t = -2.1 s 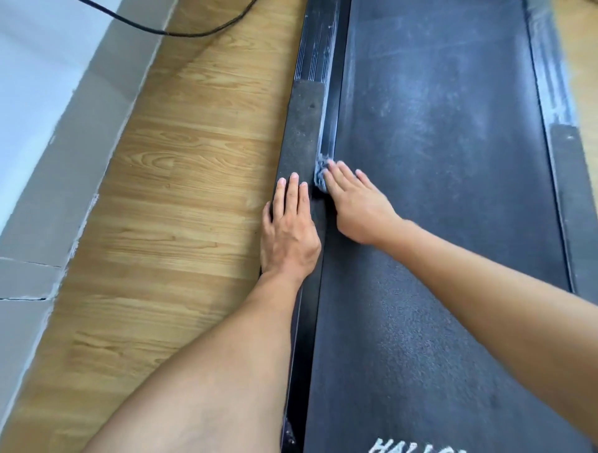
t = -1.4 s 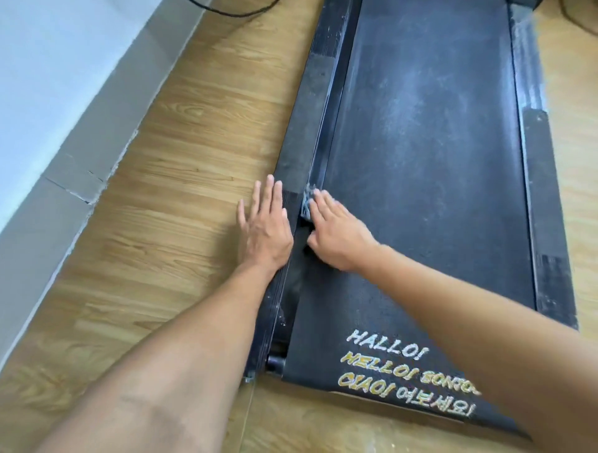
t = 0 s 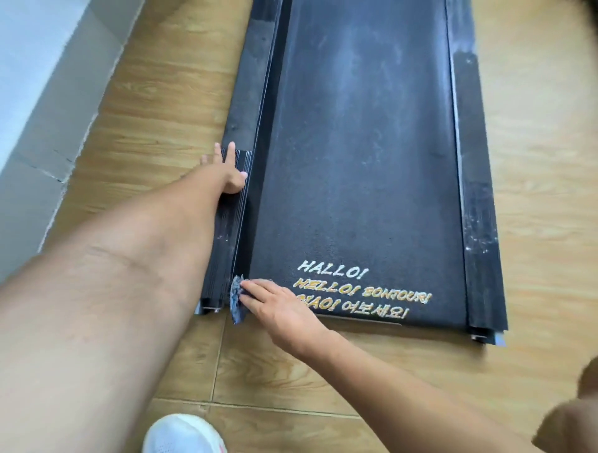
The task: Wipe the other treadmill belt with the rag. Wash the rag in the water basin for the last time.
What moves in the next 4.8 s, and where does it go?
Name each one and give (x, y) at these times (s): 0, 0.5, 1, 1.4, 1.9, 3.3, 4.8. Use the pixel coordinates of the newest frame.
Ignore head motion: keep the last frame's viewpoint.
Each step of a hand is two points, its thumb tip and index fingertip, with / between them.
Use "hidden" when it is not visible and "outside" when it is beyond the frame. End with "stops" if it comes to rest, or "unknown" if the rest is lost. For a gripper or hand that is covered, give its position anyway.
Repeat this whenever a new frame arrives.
small blue rag: (237, 299) (342, 308) hidden hidden hidden hidden outside
left hand: (244, 172)/(230, 145) (242, 277)/(241, 223) unknown
right hand: (269, 311)/(246, 297) (337, 299)/(360, 296) unknown

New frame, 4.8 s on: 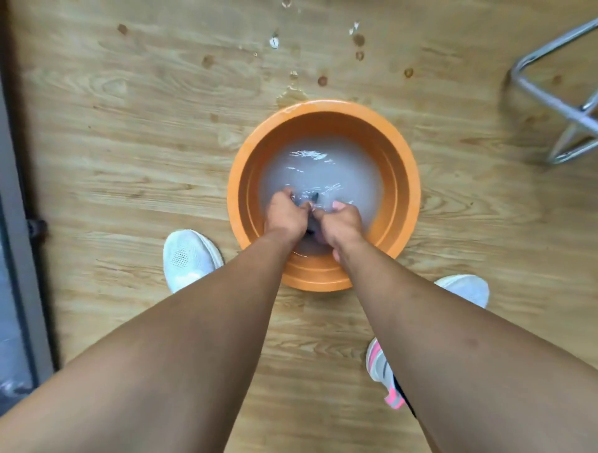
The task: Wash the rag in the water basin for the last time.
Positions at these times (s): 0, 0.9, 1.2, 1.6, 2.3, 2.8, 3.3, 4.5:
small blue rag: (312, 213) (311, 191) (312, 192) (323, 198) (318, 174) (320, 195) (313, 179) (312, 200)
left hand: (310, 202)/(302, 204) (296, 199)/(285, 177) (294, 175)/(281, 173) (313, 180)/(317, 199) (300, 179)/(315, 191) (297, 187)/(297, 187) (292, 181)/(303, 204) (293, 187)/(295, 205)
right hand: (305, 205)/(319, 203) (327, 203)/(328, 185) (327, 181)/(329, 180) (318, 168)/(319, 171) (308, 174)/(315, 187) (329, 172)/(328, 187) (308, 178)/(308, 184) (326, 174)/(333, 166)

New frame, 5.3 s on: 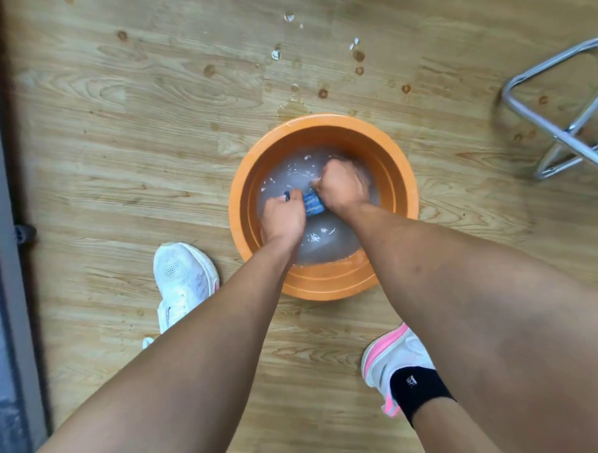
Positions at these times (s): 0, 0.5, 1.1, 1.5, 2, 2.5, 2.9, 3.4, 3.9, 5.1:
small blue rag: (311, 202) (318, 188) (314, 186) (300, 204) (305, 193) (325, 225) (327, 241) (324, 235) (368, 181) (359, 224)
left hand: (292, 192)/(296, 214) (303, 183)/(316, 194) (299, 170)/(301, 180) (293, 178)/(299, 201) (304, 188)/(306, 199) (319, 206)/(317, 227) (316, 221)/(318, 220) (324, 249)/(305, 216) (297, 240)/(301, 213) (328, 217)/(315, 196)
right hand: (314, 180)/(324, 187) (301, 179)/(319, 194) (322, 164)/(329, 185) (301, 177)/(309, 188) (307, 183)/(309, 200) (328, 194)/(333, 206) (334, 194)/(323, 219) (320, 214)/(324, 229) (343, 164)/(356, 203) (406, 200)/(421, 210)

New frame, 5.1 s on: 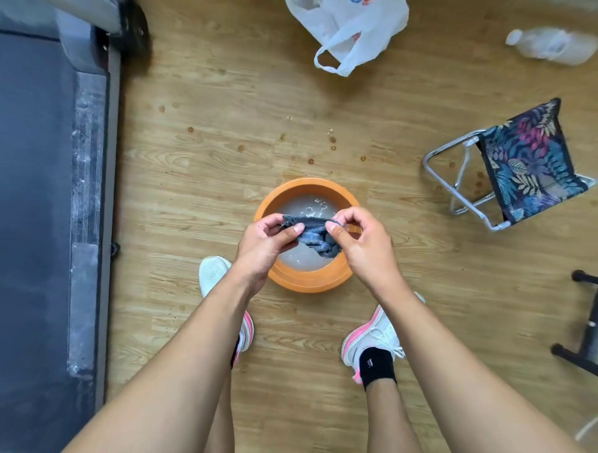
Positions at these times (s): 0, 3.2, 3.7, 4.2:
small blue rag: (314, 234) hidden (332, 279) (287, 248)

